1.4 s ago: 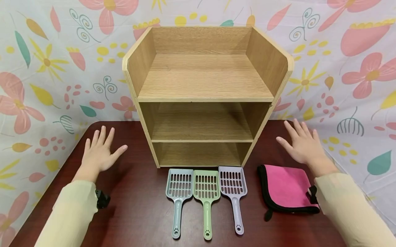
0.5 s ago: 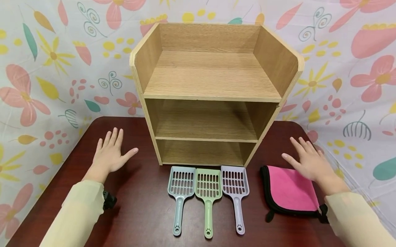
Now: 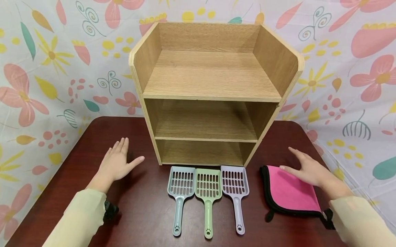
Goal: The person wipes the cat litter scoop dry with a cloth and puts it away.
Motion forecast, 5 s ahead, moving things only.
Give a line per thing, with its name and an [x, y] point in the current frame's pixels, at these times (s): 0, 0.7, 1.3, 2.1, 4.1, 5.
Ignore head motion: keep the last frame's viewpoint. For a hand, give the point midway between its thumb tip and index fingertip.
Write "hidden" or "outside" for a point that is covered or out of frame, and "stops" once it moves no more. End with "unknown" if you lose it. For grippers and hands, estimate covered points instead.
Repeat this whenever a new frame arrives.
light blue litter scoop: [181, 191] [181, 191] [181, 191] [181, 191] [176, 170] [200, 173]
pink cloth with black trim: [290, 190] [290, 190] [290, 190] [290, 190] [286, 188] [283, 177]
left hand: [141, 147] [154, 161] [167, 174] [181, 203] [169, 185] [191, 183]
right hand: [292, 157] [292, 170] [296, 174] [304, 176] [305, 176] [306, 165]

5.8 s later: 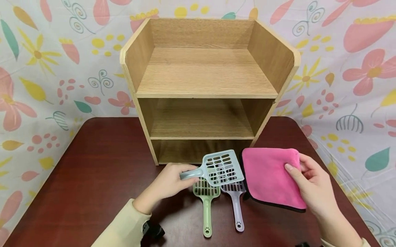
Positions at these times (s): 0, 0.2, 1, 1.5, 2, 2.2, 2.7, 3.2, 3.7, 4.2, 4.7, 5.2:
light blue litter scoop: [215, 169] [215, 170] [209, 171] [205, 174] [207, 177] [206, 176] [206, 174] [203, 176] [206, 179] [201, 177] [203, 174] [202, 170]
pink cloth with black trim: [273, 177] [261, 173] [235, 168] [226, 167] [229, 171] [231, 170] [229, 168] [226, 172] [230, 173] [224, 172] [223, 163] [222, 163]
left hand: [205, 175] [205, 175] [203, 175] [202, 176] [204, 180] [203, 178] [201, 177] [201, 178] [201, 183] [201, 181] [200, 179] [201, 174]
right hand: [292, 161] [275, 158] [237, 161] [219, 166] [217, 172] [222, 175] [222, 164] [216, 174] [223, 174] [219, 185] [223, 178] [220, 178]

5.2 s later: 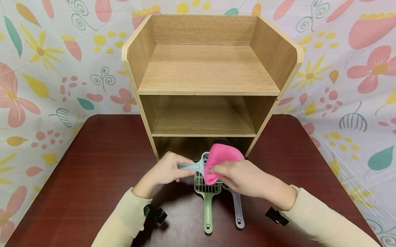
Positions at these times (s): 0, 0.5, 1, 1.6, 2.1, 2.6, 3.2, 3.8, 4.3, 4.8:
light blue litter scoop: [203, 167] [208, 165] [201, 162] [207, 163] [204, 164] [208, 174] [212, 179] [211, 176] [208, 172] [205, 168]
pink cloth with black trim: [223, 161] [228, 155] [221, 156] [230, 155] [227, 157] [242, 174] [224, 162] [236, 173] [235, 168] [237, 169]
left hand: [202, 171] [201, 170] [198, 166] [199, 167] [200, 168] [195, 174] [202, 175] [196, 174] [195, 170] [190, 167]
right hand: [221, 176] [231, 167] [220, 174] [233, 167] [223, 173] [238, 161] [224, 166] [233, 168] [237, 166] [242, 169]

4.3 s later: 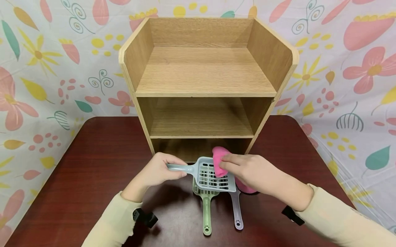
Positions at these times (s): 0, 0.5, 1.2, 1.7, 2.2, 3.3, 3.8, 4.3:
light blue litter scoop: [207, 173] [203, 169] [202, 167] [203, 166] [203, 164] [202, 161] [206, 168] [209, 168]
pink cloth with black trim: [233, 169] [235, 170] [231, 170] [227, 166] [228, 166] [241, 179] [240, 174] [238, 173]
left hand: [193, 172] [189, 169] [191, 168] [197, 168] [197, 167] [184, 164] [190, 170] [193, 170]
right hand: [235, 166] [240, 170] [235, 182] [222, 182] [224, 183] [247, 158] [250, 148] [249, 146]

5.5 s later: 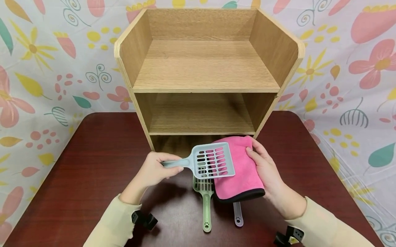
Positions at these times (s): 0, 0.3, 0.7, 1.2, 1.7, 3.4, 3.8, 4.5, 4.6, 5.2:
light blue litter scoop: [205, 161] [209, 161] [208, 161] [209, 158] [206, 159] [212, 155] [214, 153] [204, 155] [203, 155] [205, 161]
pink cloth with black trim: [239, 171] [233, 176] [232, 176] [233, 175] [232, 173] [225, 172] [230, 169] [241, 164] [242, 164] [245, 161]
left hand: [188, 166] [192, 165] [190, 165] [191, 164] [189, 164] [195, 160] [196, 159] [188, 161] [187, 161] [188, 164]
right hand: [250, 143] [244, 146] [240, 146] [241, 145] [241, 143] [241, 141] unknown

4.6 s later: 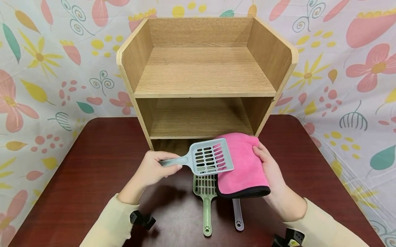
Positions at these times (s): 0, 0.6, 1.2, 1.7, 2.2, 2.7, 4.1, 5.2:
light blue litter scoop: [203, 158] [204, 164] [204, 164] [205, 164] [205, 165] [204, 163] [188, 143] [172, 80]
pink cloth with black trim: [241, 166] [244, 163] [243, 172] [244, 173] [243, 173] [256, 174] [285, 176] [290, 179]
left hand: [187, 164] [188, 167] [188, 166] [191, 167] [190, 167] [188, 167] [165, 154] [157, 98]
right hand: [256, 141] [261, 136] [247, 151] [246, 151] [241, 157] [260, 151] [292, 153] [295, 161]

